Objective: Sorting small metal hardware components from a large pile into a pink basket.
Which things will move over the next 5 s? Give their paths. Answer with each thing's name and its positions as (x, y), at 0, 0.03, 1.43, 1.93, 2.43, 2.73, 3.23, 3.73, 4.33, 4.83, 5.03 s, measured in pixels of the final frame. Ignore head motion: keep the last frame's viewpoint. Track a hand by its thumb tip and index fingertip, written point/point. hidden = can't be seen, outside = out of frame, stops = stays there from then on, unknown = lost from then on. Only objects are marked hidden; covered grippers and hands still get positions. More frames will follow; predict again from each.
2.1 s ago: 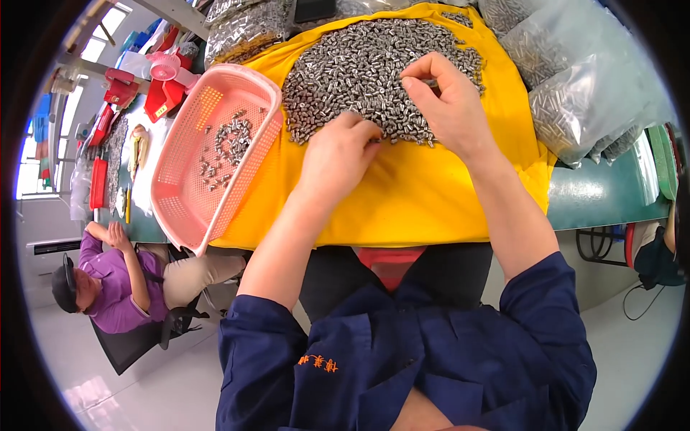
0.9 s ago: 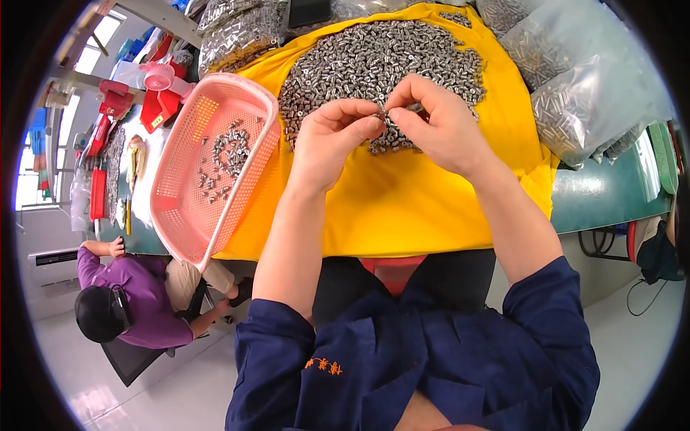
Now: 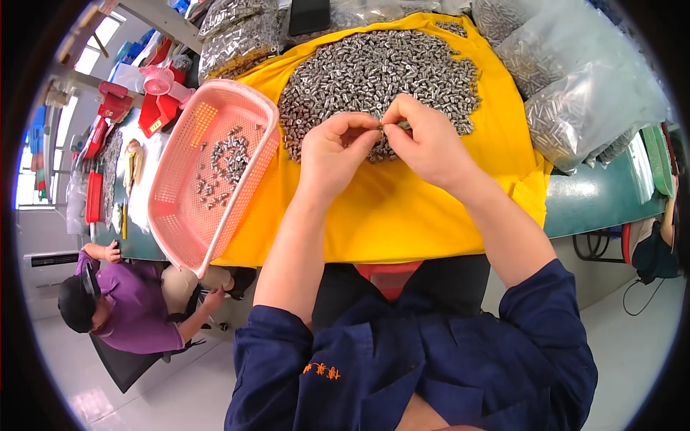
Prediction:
thin metal pin tool: (383, 126) (383, 126) (379, 129) (394, 101) (387, 107) (382, 126) (380, 132) (384, 122) (379, 125) (377, 124) (398, 104)
left hand: (374, 132)/(373, 122) (374, 131)/(373, 122) (369, 133)/(370, 122) (281, 136)/(272, 121) (357, 152)/(350, 147) (372, 132)/(372, 120) (372, 137)/(373, 125) (360, 123)/(365, 114) (359, 124)/(365, 117) (361, 125)/(365, 116) (258, 129)/(254, 118)
right hand: (391, 126)/(391, 122) (391, 126)/(392, 122) (385, 128)/(386, 126) (400, 106)/(400, 102) (395, 110)/(396, 107) (392, 125)/(390, 123) (390, 132)/(391, 129) (396, 125)/(398, 119) (389, 125)/(388, 122) (385, 123)/(383, 120) (403, 108)/(404, 105)

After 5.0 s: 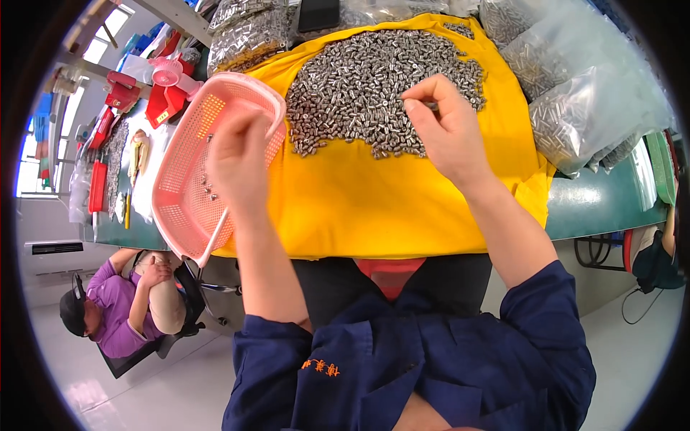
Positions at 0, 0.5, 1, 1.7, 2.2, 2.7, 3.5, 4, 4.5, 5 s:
thin metal pin tool: (403, 100) (386, 109) (384, 120) (383, 134) (383, 123) (381, 128) (383, 123) (381, 130) stops
left hand: (264, 121)/(260, 111) (346, 142)/(344, 134) (363, 135)/(364, 129) (373, 139)/(375, 126) (367, 132)/(373, 122) (361, 130)/(368, 121) (361, 131)/(364, 119) (367, 135)/(369, 121) unknown
right hand: (408, 105)/(409, 102) (395, 116)/(396, 112) (394, 121)/(394, 117) (391, 133)/(392, 129) (395, 124)/(395, 120) (390, 128)/(389, 125) (395, 127)/(394, 122) (391, 130)/(390, 125) (389, 132)/(390, 128) (389, 128)/(391, 121)

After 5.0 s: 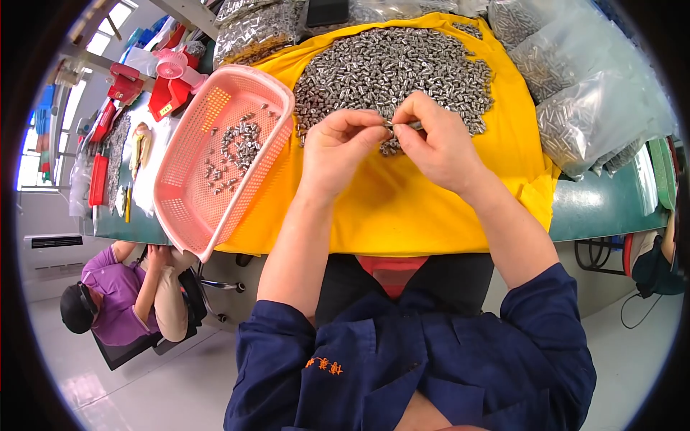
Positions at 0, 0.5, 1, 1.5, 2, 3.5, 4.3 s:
thin metal pin tool: (392, 126) (414, 101) (401, 112) (403, 109) (400, 124) (395, 120) (409, 102)
left hand: (376, 127)/(374, 118) (347, 141)/(345, 127) (379, 154)/(377, 146) (381, 123)/(383, 115) (387, 129)/(387, 117) (376, 123)/(381, 111) (358, 111)/(362, 101)
right hand: (403, 125)/(405, 119) (421, 106)/(424, 102) (408, 116)/(412, 110) (413, 113)/(413, 108) (412, 126)/(410, 123) (407, 121)/(408, 118) (417, 109)/(416, 103)

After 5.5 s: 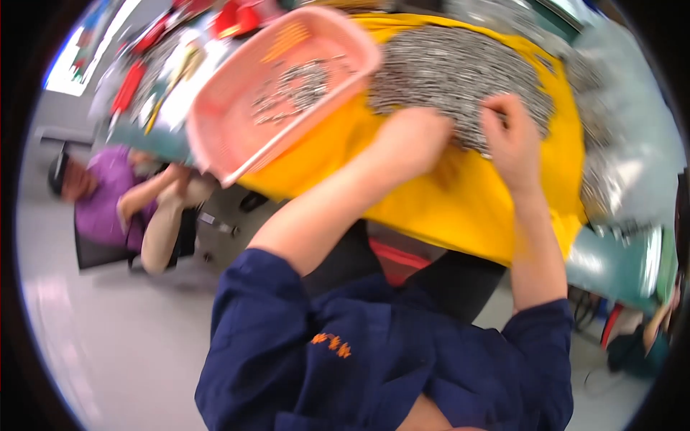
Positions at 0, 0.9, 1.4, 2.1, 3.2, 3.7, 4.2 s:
left hand: (441, 143)/(440, 137) (464, 118)/(466, 108) (462, 112)/(464, 103) (461, 119)/(467, 111) (475, 114)/(478, 107) (404, 52)/(409, 52) (166, 185)/(170, 186)
right hand: (487, 112)/(488, 105) (493, 111)/(492, 107) (484, 121)/(484, 119) (483, 125)/(485, 124) (503, 114)/(502, 110) (497, 111)/(496, 107) (515, 100)/(516, 94)

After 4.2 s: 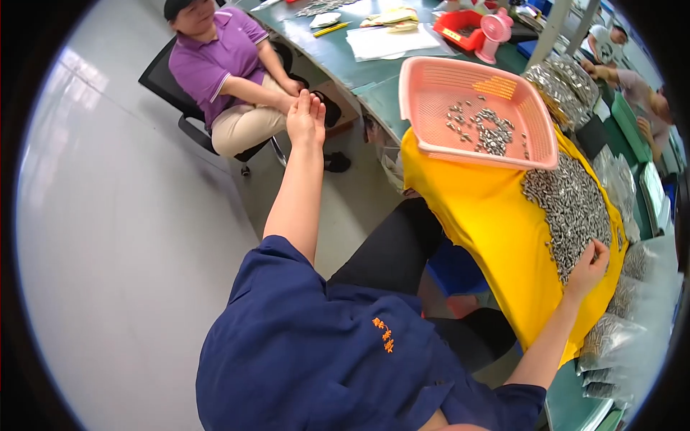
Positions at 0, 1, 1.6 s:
left hand: (304, 91)/(305, 94) (284, 122)/(289, 126) (286, 128)/(291, 131)

